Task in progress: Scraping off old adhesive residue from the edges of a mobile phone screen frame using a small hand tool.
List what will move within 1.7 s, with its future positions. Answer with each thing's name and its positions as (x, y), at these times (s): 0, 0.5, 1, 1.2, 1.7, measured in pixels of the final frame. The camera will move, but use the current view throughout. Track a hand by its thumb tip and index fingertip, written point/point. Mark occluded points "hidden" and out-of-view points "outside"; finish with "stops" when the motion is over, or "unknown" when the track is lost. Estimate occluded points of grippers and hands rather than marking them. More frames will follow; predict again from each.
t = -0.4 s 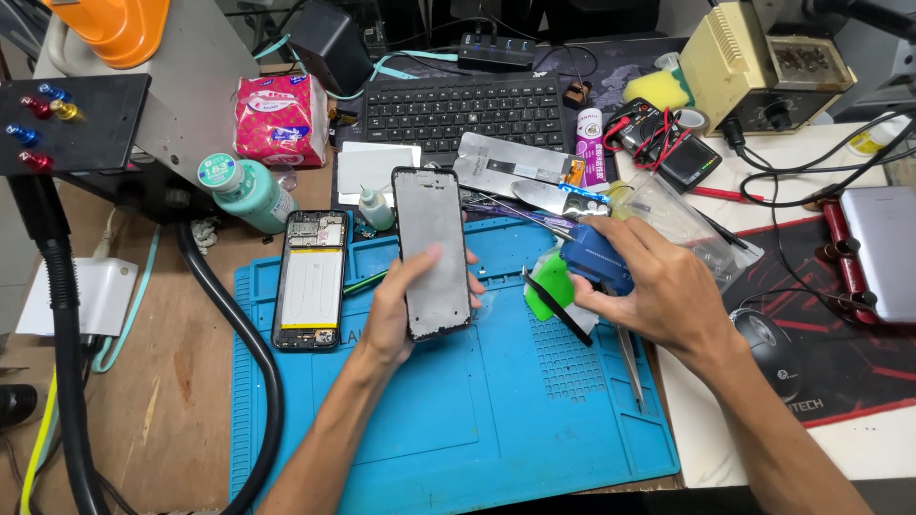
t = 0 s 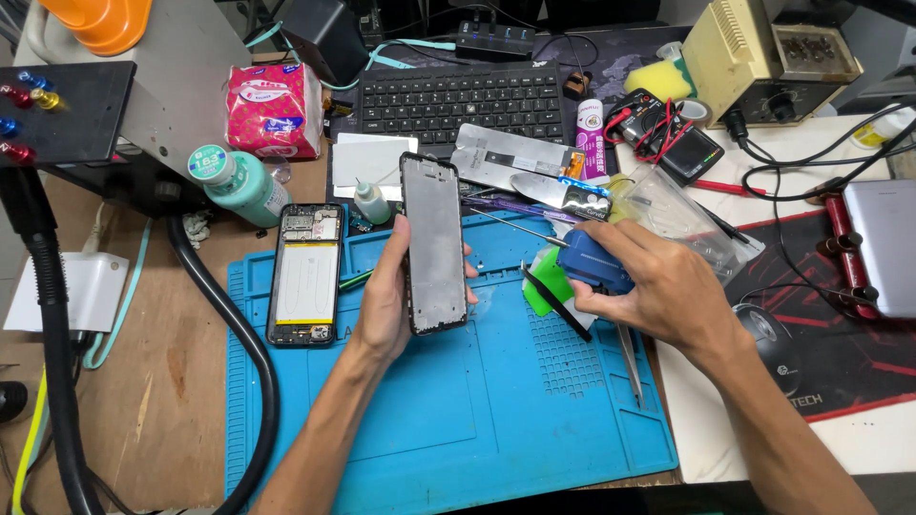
blue glue remover tool with metal rod: (591, 260) (587, 267) (582, 275) (580, 276) (585, 265)
left hand: (398, 218)/(473, 243) (409, 234)/(467, 273) (414, 226)/(468, 268) (408, 231)/(466, 273) (410, 228)/(472, 269)
right hand: (571, 287)/(579, 232) (571, 288)/(572, 239) (567, 295)/(570, 247) (567, 298)/(568, 249) (568, 288)/(571, 237)

